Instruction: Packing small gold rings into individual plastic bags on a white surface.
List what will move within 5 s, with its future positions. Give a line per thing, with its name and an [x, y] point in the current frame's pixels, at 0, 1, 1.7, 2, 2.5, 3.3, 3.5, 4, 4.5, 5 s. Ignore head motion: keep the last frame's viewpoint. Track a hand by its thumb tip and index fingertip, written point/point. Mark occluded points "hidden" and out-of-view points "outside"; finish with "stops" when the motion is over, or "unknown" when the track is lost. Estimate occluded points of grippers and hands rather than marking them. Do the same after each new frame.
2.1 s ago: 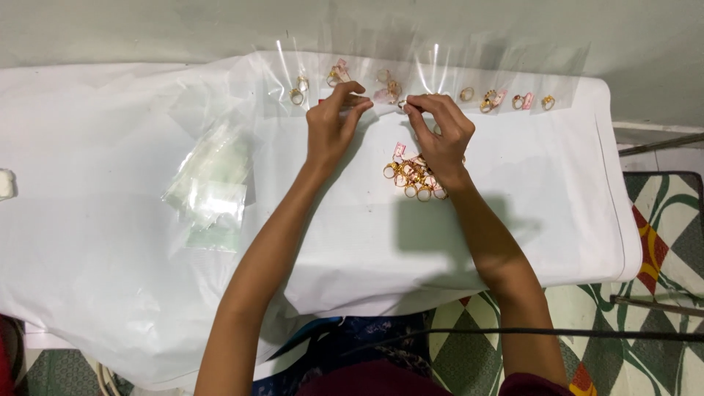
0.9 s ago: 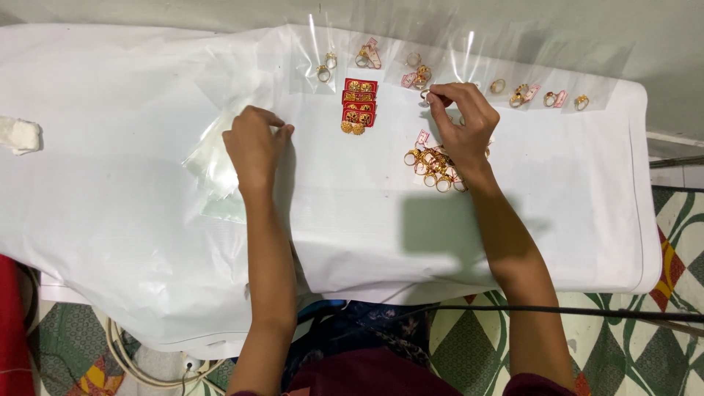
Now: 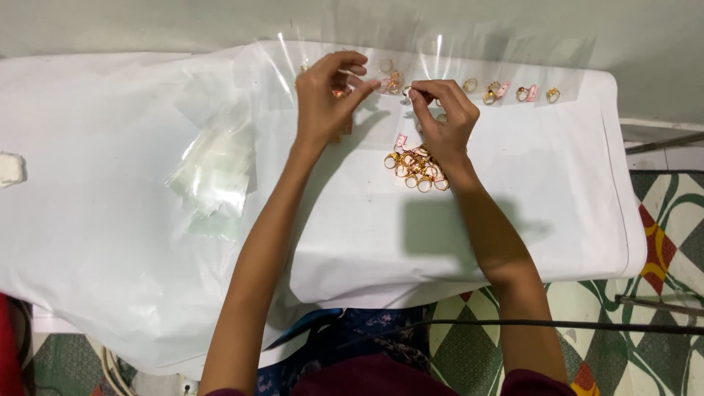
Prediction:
gold ring with white tag: [407, 92] [390, 110] [389, 114] [384, 104] [384, 106] [388, 110] [390, 111] [382, 125] [367, 130] [386, 120]
small clear plastic bag: [372, 119] [372, 136] [376, 140] [380, 128] [380, 132] [375, 137] [376, 137] [380, 128] [375, 115] [387, 107]
left hand: [380, 85]/[366, 59] [382, 120]/[379, 87] [383, 123]/[385, 113] [379, 111]/[380, 103] [377, 112]/[378, 104] [385, 115]/[384, 109] [387, 118]/[386, 111] [384, 113]/[385, 105] [375, 95]/[374, 89] [367, 95]/[357, 69]
right hand: [411, 92]/[415, 83] [397, 107]/[394, 109] [394, 112]/[393, 108] [394, 107]/[395, 91] [400, 103]/[396, 100] [393, 110]/[395, 103] [393, 109]/[397, 106] [395, 106]/[400, 103] [400, 102]/[407, 79] [410, 96]/[415, 85]

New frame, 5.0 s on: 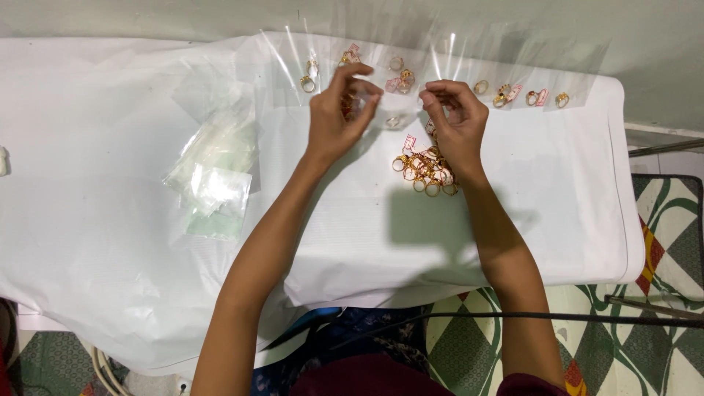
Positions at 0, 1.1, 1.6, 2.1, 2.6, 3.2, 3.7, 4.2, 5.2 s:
gold ring with white tag: [396, 121] [311, 98] [322, 100] stops
small clear plastic bag: [398, 108] [294, 76] [302, 83] stops
gold ring with patterned face: hidden hidden hidden hidden hidden hidden hidden [456, 120] [407, 119]
small clear plastic bag: hidden hidden hidden hidden [240, 87] [260, 64] [272, 66] [309, 84] [380, 124]
left hand: [378, 95]/[369, 68] [267, 65]/[239, 36] [249, 110]/[249, 65] [261, 96]/[236, 74] [252, 102]/[251, 85] [258, 45]/[259, 28] [282, 47]/[272, 32] [322, 58]/[304, 45] [411, 130]/[414, 108]
right hand: [423, 98]/[429, 87] [416, 100]/[419, 88] [418, 99]/[422, 87] [418, 99]/[421, 87] [417, 98]/[420, 87] [413, 102]/[414, 92] [441, 105]/[438, 94] [456, 123]/[460, 108] [409, 115]/[404, 116]

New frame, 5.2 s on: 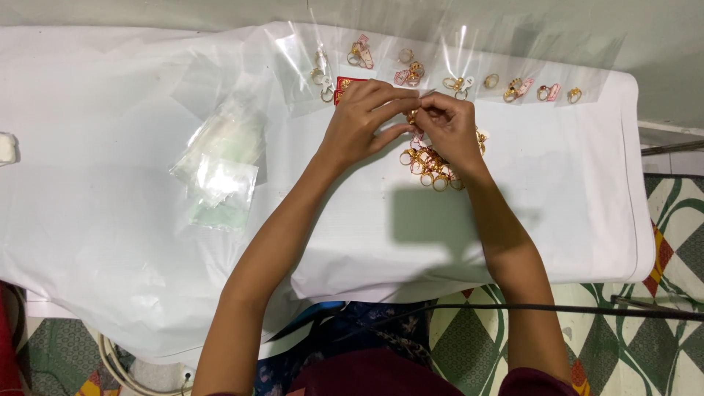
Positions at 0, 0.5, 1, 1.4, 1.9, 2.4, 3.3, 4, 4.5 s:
gold ring with patterned face: [412, 114] [405, 97] [411, 96] [404, 105] [427, 90] [414, 112] [411, 111] [411, 107] [409, 98]
left hand: [416, 125]/[419, 103] [408, 107]/[410, 84] [396, 98]/[399, 75] [396, 100]/[397, 97] [391, 95]/[398, 88] [420, 129]/[419, 99] [418, 123]/[412, 102] [416, 119]/[414, 92] [403, 99]/[404, 94]
right hand: [414, 110]/[408, 112] [409, 112]/[412, 87] [412, 109]/[419, 88] [402, 116]/[406, 97] [428, 96]/[454, 56] [421, 101]/[430, 69] [411, 106]/[414, 99] stops

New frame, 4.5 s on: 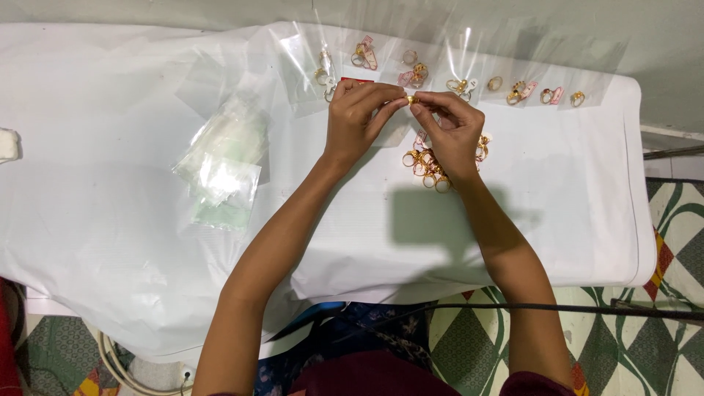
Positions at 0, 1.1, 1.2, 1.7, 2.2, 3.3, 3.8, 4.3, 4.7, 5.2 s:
gold ring with patterned face: [411, 99] [413, 99] [413, 96] [409, 101] [408, 99] [406, 107] [429, 89] [434, 85] [419, 94] [412, 98]
left hand: [405, 101]/[407, 95] [404, 100]/[407, 94] [410, 104]/[411, 88] [413, 110]/[410, 87] [411, 106]/[407, 88] [402, 107]/[408, 100] [402, 105]/[383, 60] [399, 109]/[389, 61] [397, 108]/[392, 66] [397, 108]/[395, 71]
right hand: [412, 105]/[416, 95] [414, 104]/[417, 92] [415, 103]/[421, 88] [423, 97]/[415, 90] [419, 101]/[417, 85] [409, 111]/[412, 100] [430, 97]/[435, 83] [436, 94]/[444, 80] [421, 100]/[427, 89] [416, 105]/[420, 95]

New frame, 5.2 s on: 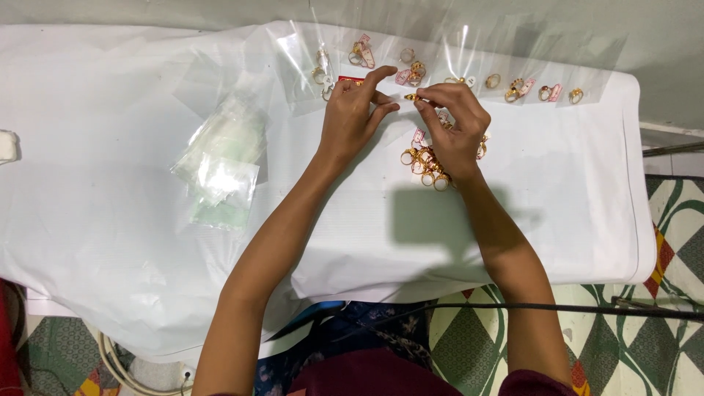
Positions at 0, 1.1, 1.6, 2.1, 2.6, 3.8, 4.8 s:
gold ring with patterned face: [411, 97] [408, 102] [440, 84] [417, 99] [414, 98] [412, 104] [502, 94]
small clear plastic bag: [391, 123] [391, 126] [389, 125] [389, 130] [393, 129] [408, 101] [515, 75]
left hand: [397, 107]/[394, 70] [400, 106]/[405, 97] [399, 107]/[396, 77] [401, 107]/[404, 88] [404, 110]/[405, 97] [403, 107]/[399, 88] [369, 77]/[366, 65]
right hand: [416, 103]/[420, 93] [412, 106]/[415, 98] [439, 92]/[452, 77] [420, 101]/[423, 94] [419, 99]/[424, 93] [436, 95]/[455, 66] [526, 73]/[524, 69]

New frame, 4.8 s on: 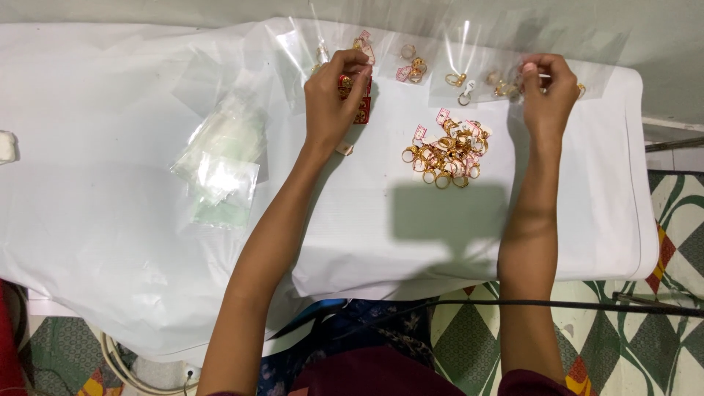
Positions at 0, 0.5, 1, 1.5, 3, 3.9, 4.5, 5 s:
small clear plastic bag: hidden hidden hidden [234, 82] [289, 67] [342, 85] [367, 97] [384, 116]
chunky gold ring: hidden hidden hidden hidden hidden [416, 152] [417, 109] [411, 114]
left hand: [368, 72]/[365, 60] [315, 65]/[312, 46] [239, 97]/[217, 51] [240, 86]/[243, 67] [307, 45]/[291, 38] [364, 72]/[366, 50] [386, 94]/[391, 63] [411, 120]/[421, 103]
right hand: [528, 67]/[527, 63] [534, 69]/[552, 47] [524, 52]/[530, 44] [479, 67]/[481, 59] [364, 128]/[354, 119] [410, 156]/[411, 144] [424, 111]/[414, 95] [411, 113]/[417, 104]

